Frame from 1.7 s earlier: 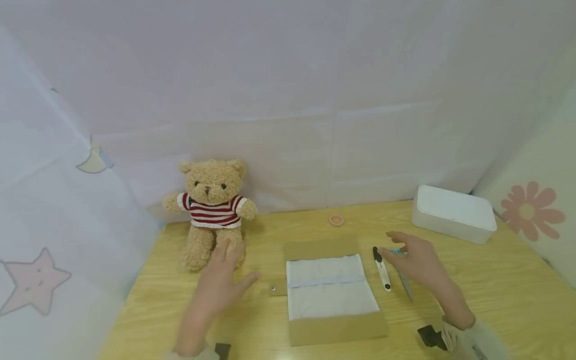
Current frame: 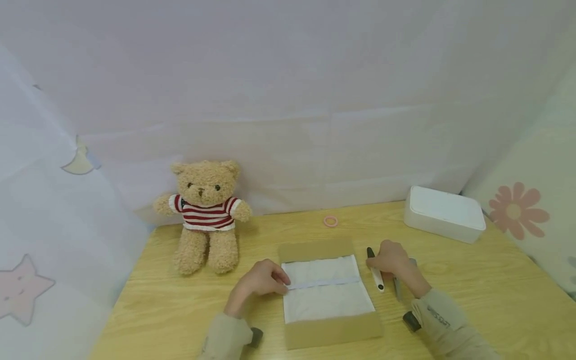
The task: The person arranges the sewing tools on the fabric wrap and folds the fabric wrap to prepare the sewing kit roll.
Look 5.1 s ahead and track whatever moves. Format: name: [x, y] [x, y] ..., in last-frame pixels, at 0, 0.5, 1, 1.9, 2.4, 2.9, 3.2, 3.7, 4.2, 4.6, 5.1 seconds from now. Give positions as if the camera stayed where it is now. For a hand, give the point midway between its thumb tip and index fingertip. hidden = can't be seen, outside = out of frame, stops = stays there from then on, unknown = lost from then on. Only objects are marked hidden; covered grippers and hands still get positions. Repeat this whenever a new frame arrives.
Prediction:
white thread snips with black cap: [375, 270] [374, 265] [358, 265] [322, 262] [306, 262] [298, 261] [299, 261] [297, 263] [297, 263] [297, 263] [294, 266]
right hand: [367, 265] [364, 260] [343, 258] [314, 256] [299, 257] [291, 256] [292, 257] [291, 259] [291, 259] [290, 259] [287, 253]

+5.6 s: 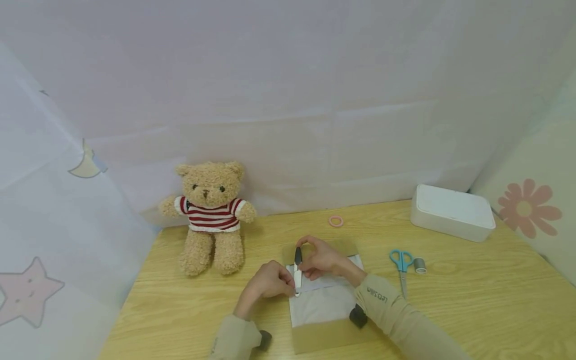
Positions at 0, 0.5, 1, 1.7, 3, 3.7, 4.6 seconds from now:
white thread snips with black cap: [298, 271] [297, 278] [297, 287] [298, 292] [298, 297] stops
left hand: [286, 292] [286, 291] [285, 291] [286, 290] [292, 279] [308, 280] [312, 282]
right hand: [290, 258] [288, 264] [287, 271] [288, 275] [316, 247] [384, 240] [395, 244]

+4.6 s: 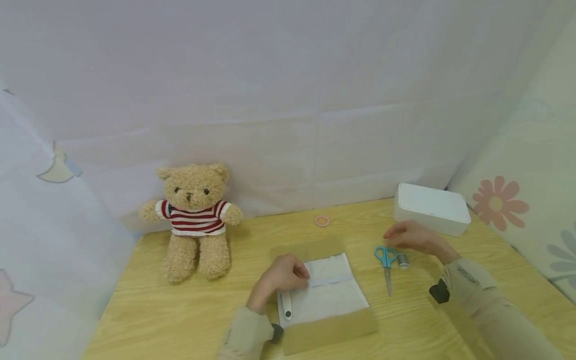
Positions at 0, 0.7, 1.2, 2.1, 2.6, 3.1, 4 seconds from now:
blue-handled scissors: [387, 268] [387, 268] [387, 266] [376, 255] [356, 257] [340, 258] [325, 254]
right hand: [380, 241] [380, 252] [380, 250] [373, 234] [355, 236] [339, 238] [326, 233]

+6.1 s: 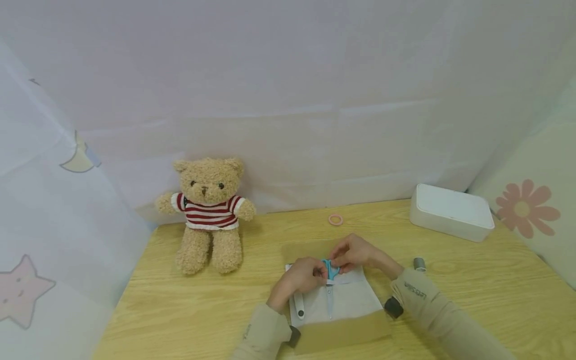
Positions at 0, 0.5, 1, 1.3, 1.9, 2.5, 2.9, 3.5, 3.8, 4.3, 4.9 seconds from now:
gray thread spool: [419, 264] [419, 264] [419, 264] [419, 264] [419, 264] [419, 264] [419, 264] [421, 264] [421, 264] [422, 267] [399, 255]
left hand: [317, 281] [317, 281] [318, 282] [316, 281] [319, 268] [330, 275] [331, 281] stops
right hand: [324, 263] [324, 265] [321, 265] [322, 265] [355, 238] [415, 243] [417, 255] [410, 258] [411, 259] [413, 264] [391, 249]

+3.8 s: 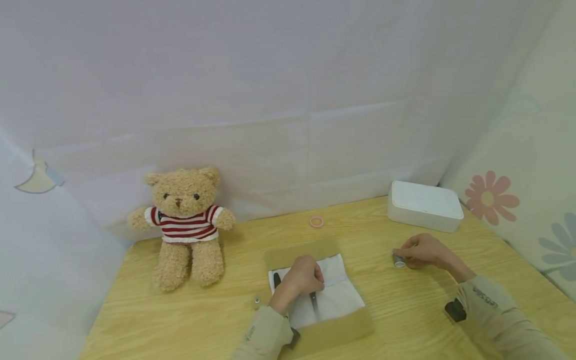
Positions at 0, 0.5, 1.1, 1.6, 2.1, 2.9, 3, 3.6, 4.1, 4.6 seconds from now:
gray thread spool: [399, 259] [400, 262] [377, 251] [349, 254] [328, 265] [327, 273] [327, 273] [328, 276] stops
right hand: [390, 255] [392, 259] [370, 247] [342, 250] [321, 261] [319, 269] stops

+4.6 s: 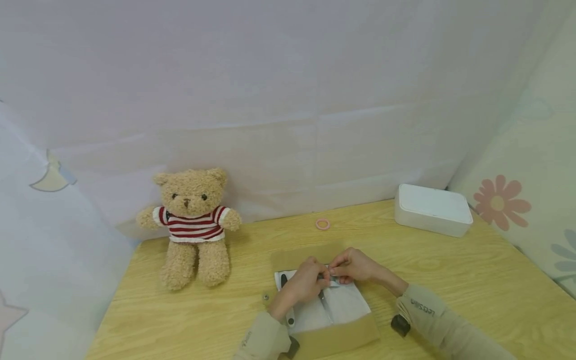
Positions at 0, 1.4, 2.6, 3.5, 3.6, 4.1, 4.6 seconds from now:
white thread snips with black cap: [287, 299] [287, 299] [287, 299] [292, 297] [293, 293] [312, 280] [319, 277]
blue-handled scissors: [321, 295] [321, 295] [321, 295] [326, 299] [326, 305] [331, 309] [328, 312]
gray thread spool: [334, 281] [334, 285] [334, 285] [341, 297] [341, 305] [343, 321] [334, 328]
tan fabric wrap with white lining: [323, 296] [323, 296] [323, 296] [325, 302] [324, 306] [333, 311] [328, 313]
left hand: [321, 286] [319, 284] outside [268, 337] [264, 327] [266, 287] [266, 275]
right hand: [322, 274] [324, 278] [333, 242] [352, 255] [359, 261] [387, 311] [387, 347]

